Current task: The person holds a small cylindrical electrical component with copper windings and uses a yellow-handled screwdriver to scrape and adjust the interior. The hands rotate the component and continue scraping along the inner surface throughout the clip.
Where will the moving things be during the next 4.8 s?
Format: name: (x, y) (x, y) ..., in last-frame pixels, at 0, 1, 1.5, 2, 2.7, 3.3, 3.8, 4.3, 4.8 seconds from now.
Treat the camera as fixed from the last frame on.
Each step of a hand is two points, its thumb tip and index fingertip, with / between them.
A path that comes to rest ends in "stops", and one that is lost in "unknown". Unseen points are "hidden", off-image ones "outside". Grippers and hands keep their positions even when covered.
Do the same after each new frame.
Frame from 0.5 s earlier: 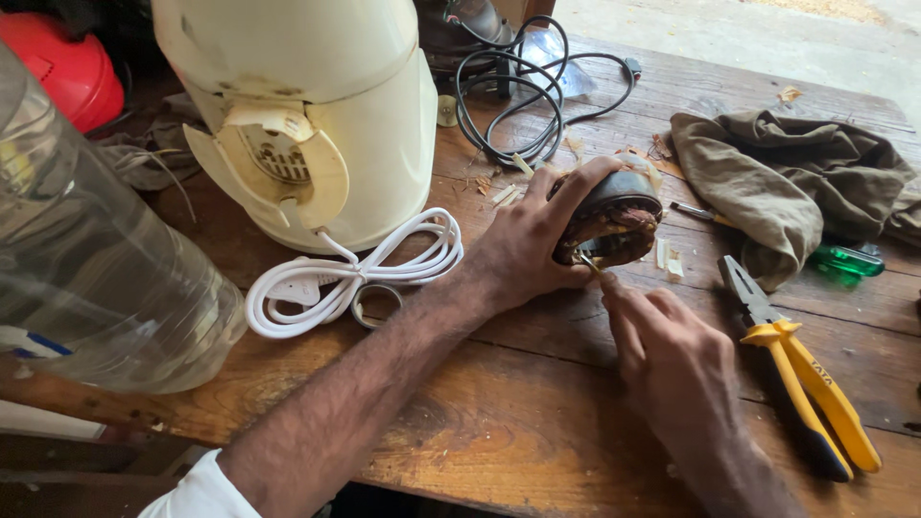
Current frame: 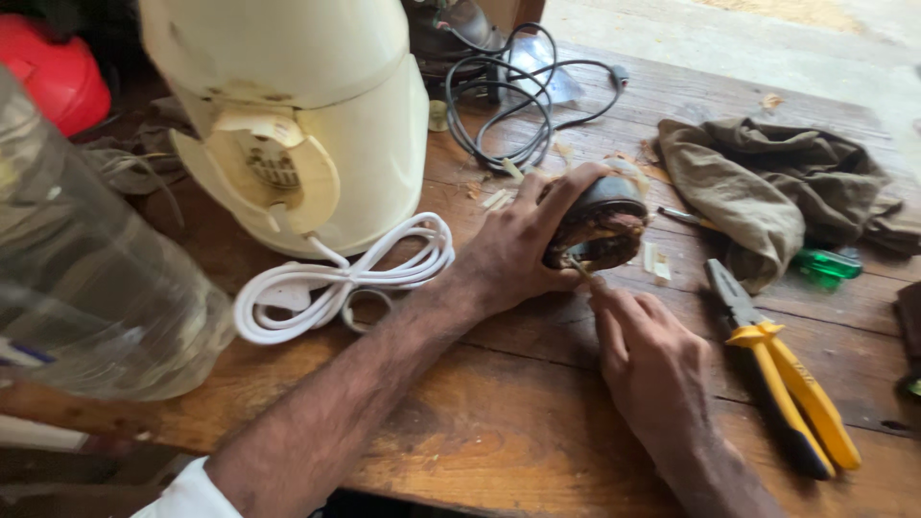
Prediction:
yellow-handled screwdriver: (586, 276) (622, 303) (620, 305) (615, 299) (578, 275) (603, 303) (600, 306) (597, 300) (571, 276)
right hand: (599, 309)/(592, 278) (606, 300)/(605, 274) (600, 299)/(600, 272) (595, 296)/(594, 271) (582, 309)/(581, 283) (587, 295)/(594, 276) (580, 298)/(587, 276) stops

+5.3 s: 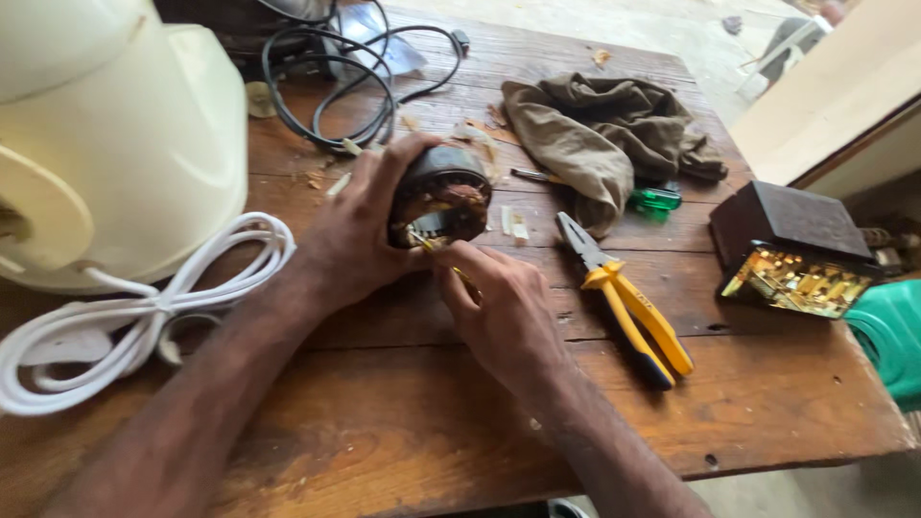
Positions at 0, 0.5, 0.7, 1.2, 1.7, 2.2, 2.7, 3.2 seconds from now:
yellow-handled screwdriver: (459, 275) (423, 244) (421, 246) hidden hidden hidden (532, 213) (508, 201)
left hand: (449, 257)/(433, 140) (438, 245)/(428, 136) (434, 245)/(425, 135) (447, 261)/(430, 139) (442, 264)/(427, 138) stops
right hand: (443, 270)/(438, 254) (436, 270)/(431, 252) (435, 274)/(433, 259) (399, 370)/(398, 354) (343, 468)/(333, 448) (355, 442)/(340, 412) (497, 187)/(505, 151) (482, 200)/(490, 156)

